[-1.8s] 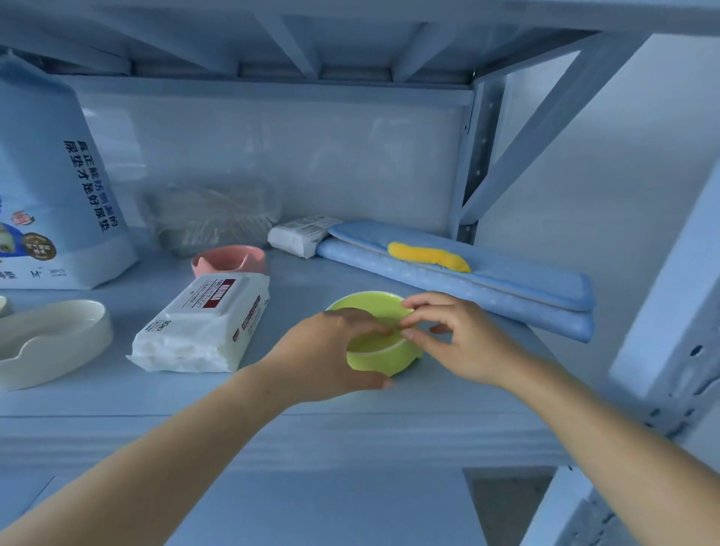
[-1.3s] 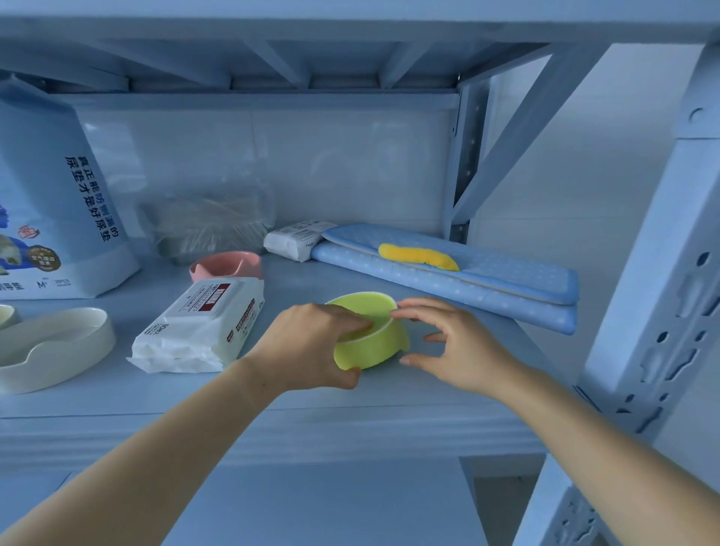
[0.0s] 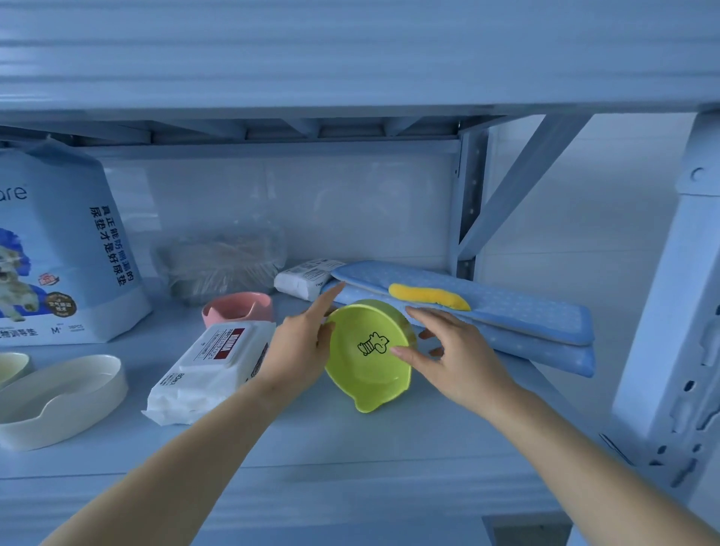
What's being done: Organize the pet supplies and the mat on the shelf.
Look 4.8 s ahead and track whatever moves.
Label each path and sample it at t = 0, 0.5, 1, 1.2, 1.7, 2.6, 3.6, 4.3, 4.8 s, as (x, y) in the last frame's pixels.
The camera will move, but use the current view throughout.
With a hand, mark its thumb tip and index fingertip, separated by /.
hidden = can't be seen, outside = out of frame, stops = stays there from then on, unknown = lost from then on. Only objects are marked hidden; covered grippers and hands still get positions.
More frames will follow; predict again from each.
lime green pet bowl: (369, 353) (348, 376) stops
clear plastic bag of supplies: (221, 265) (221, 265) (221, 265) (221, 265) (221, 265) (221, 265) (205, 283) (204, 284) (211, 277)
left hand: (328, 324)/(345, 287) (330, 327)/(352, 319) (331, 349)/(342, 340) (347, 338)/(354, 330) (357, 326)/(365, 317) (173, 263)/(186, 247) (187, 277)/(198, 255) (175, 274)/(180, 253) (200, 261)/(203, 242)
right hand: (393, 352)/(400, 309) (387, 366)/(378, 360) (391, 375)/(382, 367) (429, 337)/(425, 319) (457, 329)/(460, 302) (216, 265)/(218, 238) (225, 268)/(222, 248) (187, 268)/(190, 253) (252, 267)/(250, 245)

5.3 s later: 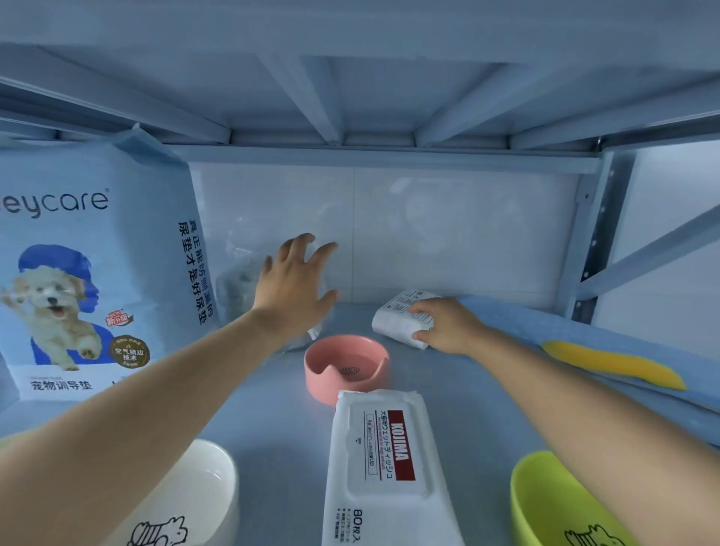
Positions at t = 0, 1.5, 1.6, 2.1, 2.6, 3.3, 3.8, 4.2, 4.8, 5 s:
white Kojima wipes pack: (405, 317) (411, 302) (410, 298) (393, 296) (387, 296) (380, 311) stops
left hand: (334, 286)/(331, 238) (399, 290)/(404, 255) (401, 279)/(401, 248) (373, 263)/(371, 238) (363, 297)/(372, 253) (384, 324)/(388, 296) (413, 305)/(411, 287) (481, 345)/(498, 334) (589, 442)/(586, 414) (665, 488)/(654, 459)
right hand: (413, 332)/(408, 305) (431, 275)/(426, 263) (434, 267)/(431, 255) (418, 309)/(405, 276) (407, 327)/(392, 293) (425, 327)/(410, 304) (452, 322)/(440, 304) (507, 361)/(494, 351) (649, 472)/(637, 452) outside

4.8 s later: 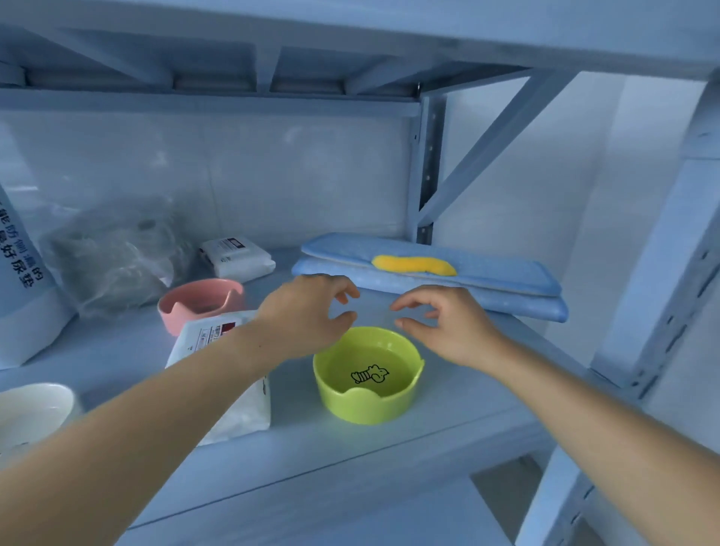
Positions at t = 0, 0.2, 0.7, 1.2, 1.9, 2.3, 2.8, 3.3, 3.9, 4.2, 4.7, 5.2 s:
folded blue dotted mat with yellow handle: (433, 274) (433, 274) (433, 274) (428, 271) (424, 281) (420, 294) (416, 295) (450, 310) (459, 309) (460, 311) (485, 310) (523, 341)
left hand: (355, 309)/(359, 294) (394, 326)/(394, 312) (458, 294)/(459, 279) (446, 302)/(460, 270) (440, 312)/(450, 286) (451, 317)/(460, 289) (501, 366)/(496, 337) (529, 404)/(498, 364) (495, 393)/(481, 346) (488, 395)/(486, 349) (484, 370)/(501, 335) (527, 449)/(523, 395)
right hand: (394, 321)/(388, 311) (443, 329)/(437, 316) (487, 295)/(481, 280) (492, 302)/(485, 283) (464, 316)/(467, 307) (493, 320)/(472, 309) (515, 348)/(484, 333) (528, 385)/(508, 352) (522, 370)/(507, 329) (519, 378)/(500, 333) (549, 353)/(527, 330) (582, 426)/(553, 378)

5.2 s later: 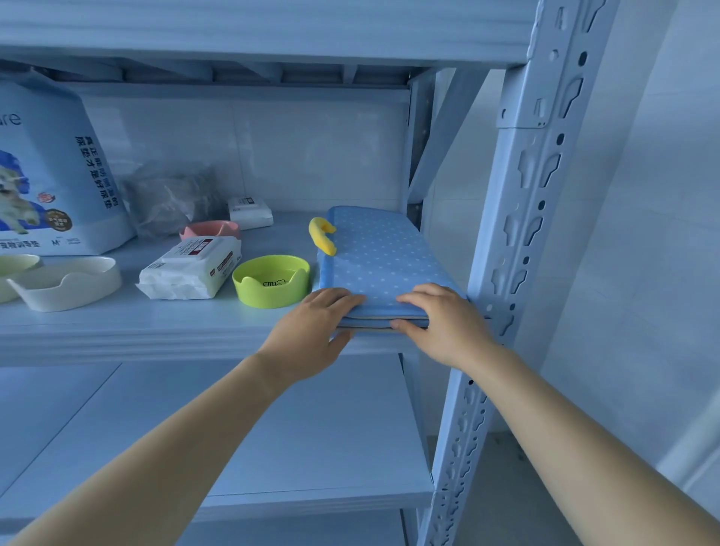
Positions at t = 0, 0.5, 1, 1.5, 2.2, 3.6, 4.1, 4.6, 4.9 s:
folded blue dotted mat with yellow handle: (380, 263) (380, 267) (327, 220) stops
pink pet bowl: (210, 232) (210, 232) (210, 232) (210, 232) (210, 232) (200, 229) (157, 233) (146, 228) (146, 228)
left hand: (351, 325)/(361, 294) (371, 267)/(374, 256) (374, 286)/(370, 263) (373, 288)/(368, 267) (252, 254)/(262, 250) (180, 228)/(193, 228) (159, 234)/(157, 236) (175, 218)/(183, 212) (193, 208)/(204, 199)
right hand: (392, 317)/(396, 291) (387, 277)/(386, 268) (385, 287)/(385, 268) (383, 290)/(383, 271) (272, 253)/(270, 246) (223, 226)/(221, 225) (186, 231)/(184, 229) (208, 218)/(212, 215) (234, 210)/(236, 208)

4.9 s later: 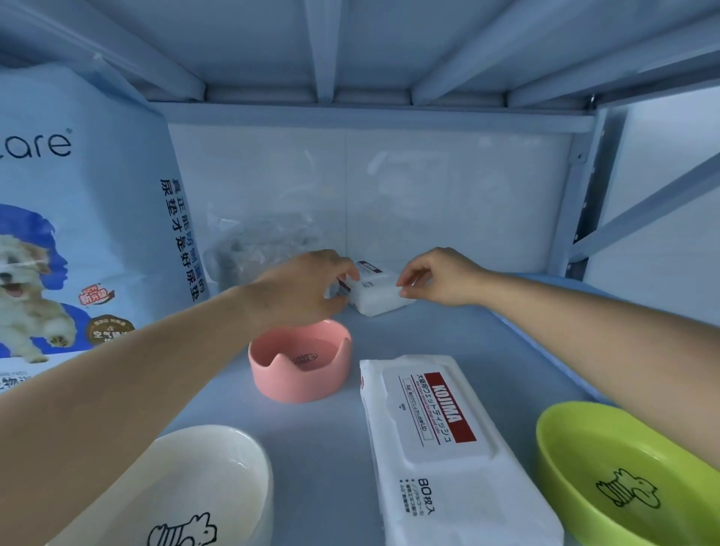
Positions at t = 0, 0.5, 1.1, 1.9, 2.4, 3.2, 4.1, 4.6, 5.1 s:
white Kojima wipes pack: (377, 287) (369, 286) (398, 295) (436, 279) (459, 283) stops
white Kojima wipes pack: (448, 450) (448, 450) (448, 450) (448, 450) (448, 450) (449, 377) (451, 349) (442, 342) (439, 340)
left hand: (344, 296)/(356, 279) (338, 276)/(353, 260) (353, 276)/(375, 258) (381, 309)/(392, 290) (407, 345)/(413, 338) (441, 321)/(440, 311) (457, 390)/(479, 342) (431, 396)/(430, 320) (427, 390)/(427, 312)
right hand: (400, 294)/(399, 289) (382, 307)/(375, 276) (416, 303)/(394, 284) (446, 294)/(431, 272) (454, 349)/(438, 335) (433, 333)/(438, 320) (467, 390)/(428, 336) (450, 389)/(418, 320) (454, 379)/(419, 317)

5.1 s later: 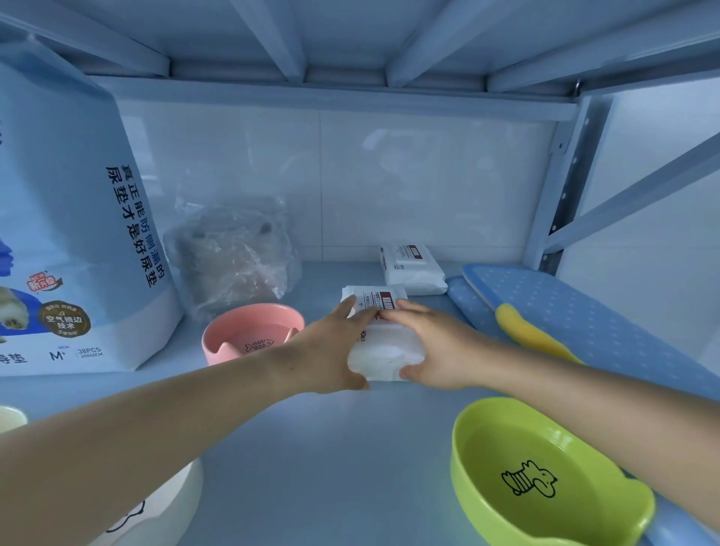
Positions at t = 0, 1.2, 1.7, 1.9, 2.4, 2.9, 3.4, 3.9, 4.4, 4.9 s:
clear plastic bag of supplies: (233, 257) (233, 257) (233, 257) (233, 257) (233, 257) (233, 257) (233, 257) (234, 261) (282, 255) (338, 258)
white Kojima wipes pack: (382, 333) (420, 242) (420, 246) (417, 250) (418, 248) (413, 246) (419, 240) stops
left hand: (370, 379)/(379, 304) (404, 259)/(425, 222) (403, 261)/(417, 229) (398, 271)/(414, 240) (394, 263)/(410, 233) (380, 270)/(401, 230) (283, 242)/(295, 211) (204, 258)/(225, 234) (259, 256)/(270, 243) (316, 258)/(329, 240)
right hand: (395, 370)/(368, 310) (439, 268)/(426, 226) (439, 256)/(423, 234) (436, 266)/(428, 245) (432, 255)/(427, 239) (426, 260)/(419, 231) (325, 248)/(318, 225) (251, 261)/(254, 237) (295, 259)/(295, 233) (351, 262)/(353, 236)

